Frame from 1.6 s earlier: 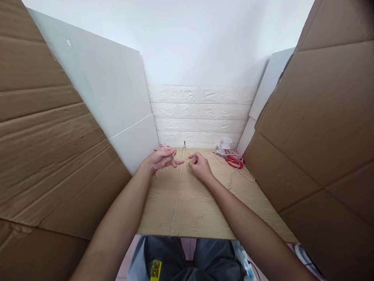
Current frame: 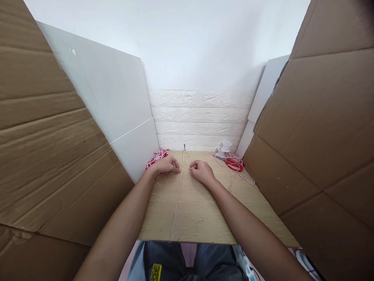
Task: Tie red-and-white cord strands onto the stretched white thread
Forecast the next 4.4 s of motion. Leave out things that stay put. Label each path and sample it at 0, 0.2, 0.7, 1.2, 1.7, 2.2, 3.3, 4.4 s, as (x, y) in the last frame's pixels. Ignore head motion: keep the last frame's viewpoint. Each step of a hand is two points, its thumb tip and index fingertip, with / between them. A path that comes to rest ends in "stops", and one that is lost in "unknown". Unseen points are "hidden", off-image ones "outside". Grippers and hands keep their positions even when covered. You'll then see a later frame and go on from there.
thin pale cord strand: (185, 170) (184, 169) (184, 164) (184, 162) stops
left hand: (181, 173)/(178, 170) (182, 171)/(179, 170) (175, 163)/(171, 163) (177, 163)/(179, 163) (175, 164)/(177, 165) (178, 163)/(180, 162) stops
right hand: (193, 169)/(191, 169) (191, 171)/(189, 172) (195, 170)/(194, 169) (192, 170)/(192, 165) (191, 168)/(191, 169) (187, 166)/(187, 163) (187, 163)/(186, 164) (187, 162)/(185, 163)

